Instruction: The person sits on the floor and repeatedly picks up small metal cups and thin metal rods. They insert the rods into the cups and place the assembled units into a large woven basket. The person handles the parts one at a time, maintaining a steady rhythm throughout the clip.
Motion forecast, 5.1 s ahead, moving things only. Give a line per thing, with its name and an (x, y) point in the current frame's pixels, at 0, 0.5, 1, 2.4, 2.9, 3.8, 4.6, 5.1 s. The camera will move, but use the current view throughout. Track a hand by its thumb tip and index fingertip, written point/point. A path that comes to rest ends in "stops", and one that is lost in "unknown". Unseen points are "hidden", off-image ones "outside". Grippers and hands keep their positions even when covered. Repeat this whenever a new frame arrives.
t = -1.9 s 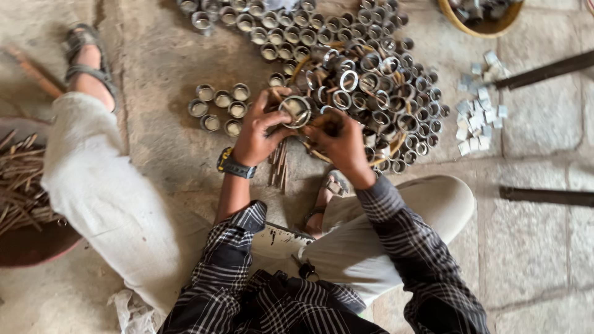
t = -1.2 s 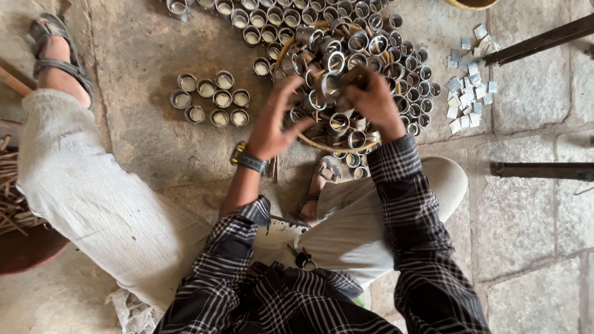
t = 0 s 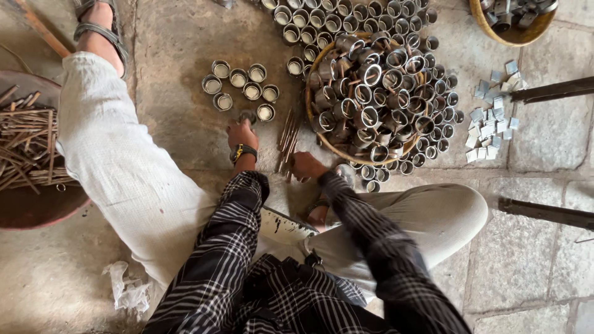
small metal cup: (247, 118) (257, 117) (275, 100) (321, 92) (338, 101) (421, 107) hidden hidden
small metal cup: (265, 112) (265, 112) (265, 112) (265, 112) (265, 112) (265, 112) (261, 122) (273, 94)
thin metal rod: hidden hidden (301, 151) (321, 96) (332, 92) hidden hidden hidden
left hand: (254, 132)/(248, 123) (269, 113)/(256, 113) (271, 100)/(266, 85) (316, 111)/(316, 98) (332, 118)/(335, 109) (261, 86)/(250, 69) (267, 129)/(259, 125) (267, 98)/(263, 90)
right hand: (285, 166)/(290, 165) (279, 161)/(296, 162) (300, 160)/(310, 160) (335, 121)/(331, 115) (356, 112)/(354, 104) (399, 112)/(408, 117) (282, 160)/(287, 165) (284, 162)/(293, 167)

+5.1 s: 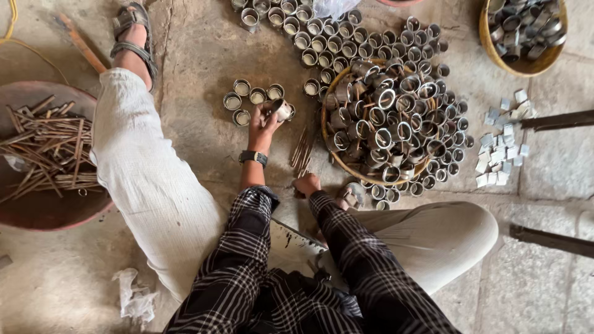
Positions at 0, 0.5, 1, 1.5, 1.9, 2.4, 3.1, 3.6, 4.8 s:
small metal cup: (282, 111) (285, 110) (287, 100) (299, 99) (312, 104) (329, 112) (353, 128) (446, 92) (451, 112)
thin metal rod: (304, 170) (321, 135) (323, 134) (320, 136) (328, 134) (335, 132) (343, 117) hidden hidden
left hand: (276, 114)/(273, 107) (289, 110)/(278, 92) (285, 103)/(284, 100) (305, 112)/(300, 99) (318, 118)/(313, 106) (325, 131)/(324, 118) (341, 146)/(349, 126) (325, 126)/(321, 99) (271, 113)/(262, 104)
right hand: (290, 176)/(299, 181) (334, 162)/(328, 159) (342, 159)/(334, 153) (339, 161)/(332, 153) (343, 152)/(335, 143) (347, 151)/(344, 140) (357, 134)/(355, 129) (448, 95)/(445, 91) (434, 110)/(451, 113)

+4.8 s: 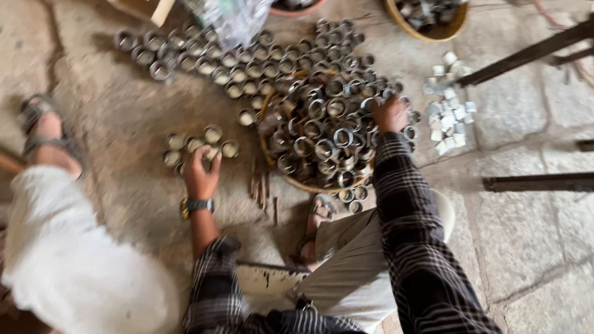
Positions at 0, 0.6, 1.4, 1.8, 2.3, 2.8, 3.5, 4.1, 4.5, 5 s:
small metal cup: hidden (192, 169) (225, 150) (222, 155) (232, 153) (219, 148) (221, 150) (228, 143) (254, 153) (256, 154)
thin metal rod: hidden hidden hidden hidden (271, 185) (270, 177) (260, 174) (260, 176) (269, 177) (270, 175)
left hand: (218, 155)/(207, 149) (200, 178)/(190, 170) (231, 154)/(226, 150) (226, 162)/(210, 148) (226, 160)/(220, 146) (235, 160)/(222, 152) (234, 163)/(225, 146) (237, 157)/(233, 146) (263, 170)/(252, 160) (264, 172)/(255, 155)
right hand: (373, 101)/(390, 98) (259, 200)/(272, 198) (257, 202)/(275, 194) (259, 198)/(273, 197) (270, 189)/(275, 191) (266, 192)/(273, 195) (283, 195)/(276, 178) (280, 195)/(276, 181) (282, 193)/(279, 181) (286, 192)/(281, 181)

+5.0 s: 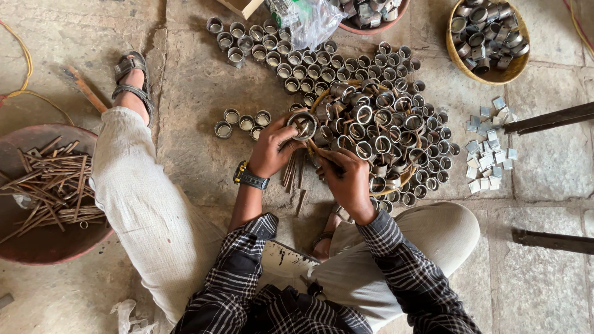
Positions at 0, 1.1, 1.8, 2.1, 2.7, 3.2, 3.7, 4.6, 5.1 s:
small metal cup: (302, 125) (329, 138) (421, 106) (418, 101) hidden hidden hidden hidden hidden
small metal cup: (257, 133) (257, 133) (257, 133) (257, 133) (257, 133) (257, 135) (247, 139) (249, 110) (255, 122)
thin metal rod: (311, 143) (321, 128) hidden hidden hidden hidden hidden hidden hidden
thin metal rod: hidden hidden hidden hidden hidden hidden (295, 169) (337, 125) (303, 176)
left hand: (305, 143)/(302, 123) (316, 154)/(323, 138) (296, 134)/(276, 101) (291, 135)/(274, 104) (246, 149)/(241, 144) (260, 155)/(260, 144) (260, 138)/(250, 140) (265, 120)/(253, 108) (257, 119)/(256, 122)
right hand: (321, 161)/(319, 151) (345, 127)/(340, 130) (418, 104)/(430, 104) (411, 107)/(422, 106) (366, 98)/(367, 97) (281, 188)/(286, 185) (282, 180)/(290, 181) (331, 112)/(329, 108) (305, 178)/(299, 169)

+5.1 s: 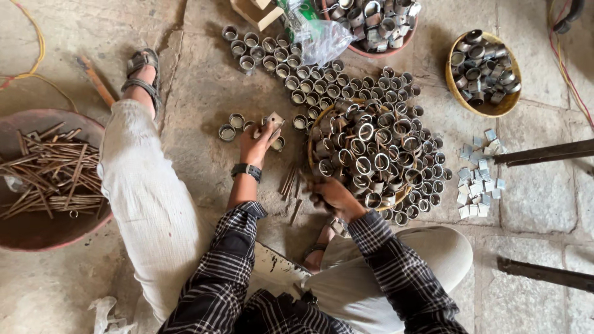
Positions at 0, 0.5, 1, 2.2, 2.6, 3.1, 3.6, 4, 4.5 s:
small metal cup: (272, 124) (299, 126) (321, 139) (338, 142) (399, 141) (410, 161) hidden hidden hidden
small metal cup: (226, 133) (226, 133) (226, 133) (226, 133) (226, 133) (226, 133) (226, 133) (229, 138) (256, 132)
thin metal rod: (307, 182) (311, 151) (323, 150) (325, 134) hidden hidden hidden hidden hidden
left hand: (271, 123)/(269, 126) (302, 144)/(294, 129) (318, 156)/(319, 143) (326, 160)/(333, 148) (321, 143)/(308, 104) (273, 143)/(264, 131) (255, 154)/(241, 135) (232, 154)/(228, 141) (257, 135)/(251, 132)
right hand: (310, 183)/(304, 176) (321, 163)/(317, 152) (329, 158)/(329, 152) (343, 150)/(344, 143) (399, 148)/(403, 146) (408, 158)/(412, 176) (364, 145)/(364, 145) (275, 213)/(283, 213) (294, 187)/(302, 190)

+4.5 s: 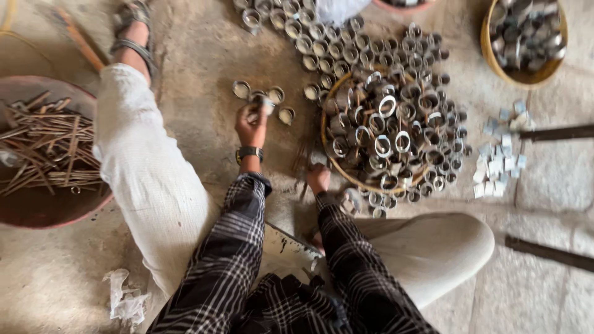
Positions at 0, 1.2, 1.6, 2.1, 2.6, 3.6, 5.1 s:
small metal cup: (262, 105) (295, 113) (302, 107) (310, 108) (327, 119) (326, 116) (339, 129)
thin metal rod: (311, 160) (324, 136) (323, 138) (326, 142) (337, 145) (339, 144) (336, 126)
left hand: (263, 108)/(256, 104) (285, 105)/(291, 109) (300, 113)/(295, 107) (316, 121)/(308, 111) (333, 134)/(328, 122) (331, 136)/(326, 121) (336, 145)/(333, 137)
right hand: (302, 163)/(310, 166) (338, 163)/(334, 155) (338, 163)/(333, 155) (338, 165)/(334, 158) (346, 160)/(341, 155) (347, 160)/(349, 150) (352, 147)/(350, 142)

